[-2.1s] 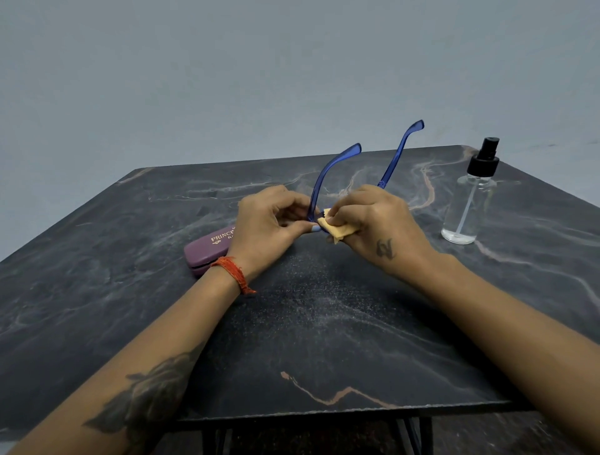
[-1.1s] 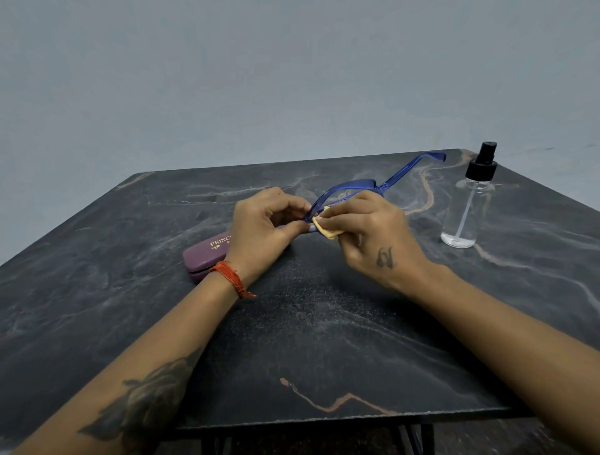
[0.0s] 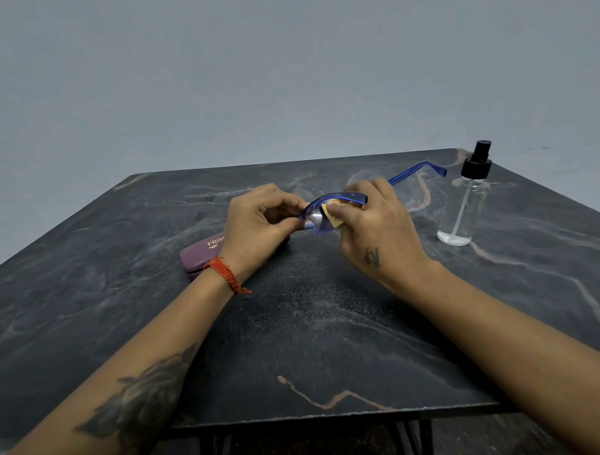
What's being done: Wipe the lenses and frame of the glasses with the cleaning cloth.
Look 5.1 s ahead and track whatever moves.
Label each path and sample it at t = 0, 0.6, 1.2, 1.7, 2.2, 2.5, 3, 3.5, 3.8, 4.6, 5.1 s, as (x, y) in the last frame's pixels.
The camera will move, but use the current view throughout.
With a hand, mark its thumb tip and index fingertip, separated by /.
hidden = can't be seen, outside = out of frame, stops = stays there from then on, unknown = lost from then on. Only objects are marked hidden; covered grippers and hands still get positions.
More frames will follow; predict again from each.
yellow cleaning cloth: (333, 213) (326, 223) (350, 192) (329, 222) (323, 216) (327, 212) (325, 218) (332, 207) (323, 219) stops
right hand: (350, 221)/(338, 215) (346, 226)/(323, 224) (364, 185)/(345, 163) (333, 220)/(319, 216) (323, 216)/(312, 203) (337, 217)/(326, 215) (328, 221)/(314, 211) (342, 201)/(331, 198) (328, 218)/(318, 214) (333, 217)/(321, 214) (330, 211)/(324, 205)

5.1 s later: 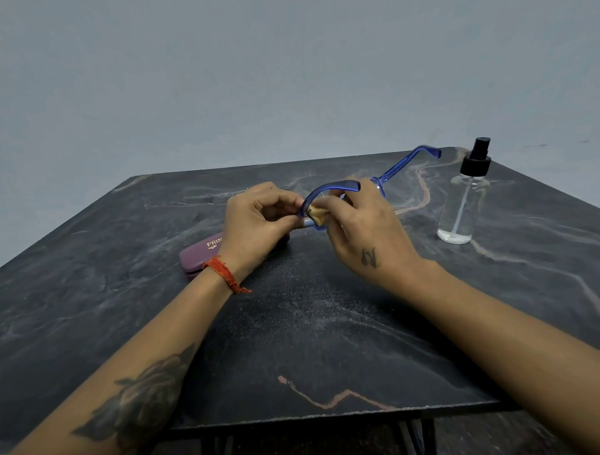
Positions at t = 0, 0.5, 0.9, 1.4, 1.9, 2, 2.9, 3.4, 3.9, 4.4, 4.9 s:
yellow cleaning cloth: (319, 215) (333, 201) (346, 192) (320, 207) (328, 207) (321, 211) (320, 217) (319, 215) (314, 213) (318, 214) (323, 224)
right hand: (328, 209)/(323, 203) (347, 202)/(340, 197) (344, 189)/(351, 186) (317, 216)/(313, 206) (324, 208)/(322, 198) (319, 217)/(312, 203) (315, 230)/(311, 208) (320, 224)/(328, 214) (320, 230)/(312, 206) (324, 228)/(329, 214) (326, 227)/(327, 218)

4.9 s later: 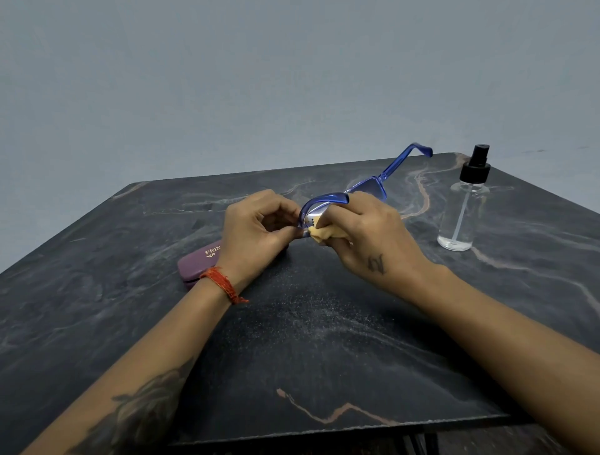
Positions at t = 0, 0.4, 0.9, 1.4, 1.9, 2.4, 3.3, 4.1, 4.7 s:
yellow cleaning cloth: (324, 232) (345, 202) (324, 224) (326, 215) (337, 214) (328, 222) (336, 226) (328, 215) (328, 214)
right hand: (327, 234)/(328, 225) (323, 203)/(338, 189) (330, 226)/(320, 216) (323, 214)/(323, 205) (338, 214)/(341, 209) (320, 220)/(317, 211) (324, 227)/(325, 226) (320, 218)/(319, 206) (335, 217)/(329, 211)

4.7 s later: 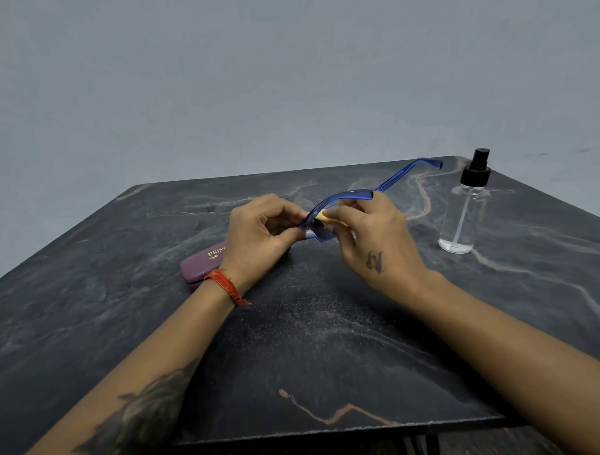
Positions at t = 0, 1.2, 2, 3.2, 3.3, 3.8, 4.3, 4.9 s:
blue sunglasses: (346, 203) (341, 206) (338, 209) (343, 212) (342, 211) (335, 212) (336, 208) (341, 211)
yellow cleaning cloth: (329, 218) (327, 222) (322, 222) (319, 227) (318, 225) (322, 229) (315, 230) (324, 225)
right hand: (335, 221)/(330, 215) (343, 233)/(321, 221) (343, 230)/(323, 222) (328, 233)/(324, 224) (325, 232)/(319, 227) (337, 242)/(327, 234) (325, 238)/(318, 232) (340, 247)/(345, 241)

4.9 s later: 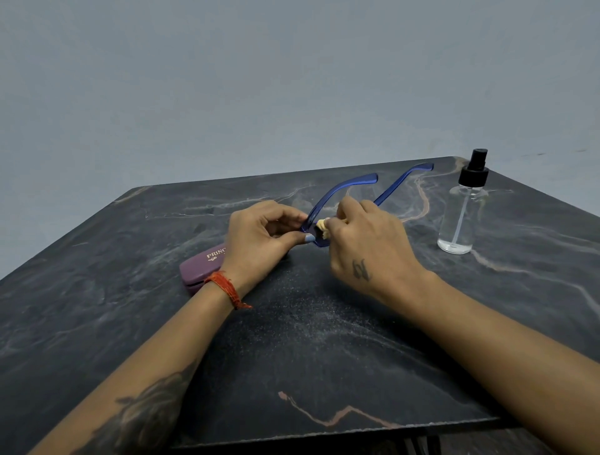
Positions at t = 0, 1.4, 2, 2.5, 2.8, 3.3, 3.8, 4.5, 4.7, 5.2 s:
blue sunglasses: (339, 212) (346, 195) (343, 193) (333, 189) (337, 191) (330, 184) (334, 188) (332, 189) (335, 192) (331, 188)
yellow cleaning cloth: (322, 226) (311, 215) (309, 208) (335, 203) (311, 206) (335, 199) (312, 213) (320, 195) (311, 205) (330, 193)
left hand: (310, 235)/(308, 215) (298, 216)/(310, 212) (298, 211)/(307, 208) (292, 208)/(299, 208) (295, 207)/(302, 207) (291, 205)/(296, 205) (292, 208)/(299, 205) stops
right hand: (339, 248)/(344, 242) (332, 210)/(309, 203) (335, 210)/(308, 193) (356, 199)/(330, 193) (339, 210)/(304, 195) (359, 191)/(328, 189) (334, 209)/(302, 205) (343, 204)/(317, 185) (336, 208)/(304, 193) (356, 201)/(328, 183)

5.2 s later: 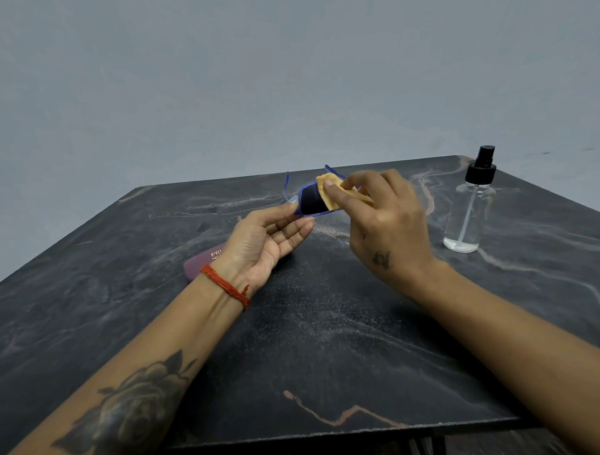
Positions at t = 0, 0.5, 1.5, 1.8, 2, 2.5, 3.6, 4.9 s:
yellow cleaning cloth: (335, 190) (318, 211) (333, 193) (324, 206) (334, 189) (315, 211) (315, 207) (326, 213)
right hand: (361, 198)/(333, 180) (341, 210)/(308, 201) (360, 195)/(338, 183) (344, 210)/(325, 204) (358, 194)/(339, 180) (339, 208)/(311, 207) (339, 204)/(316, 202) (348, 211)/(328, 209)

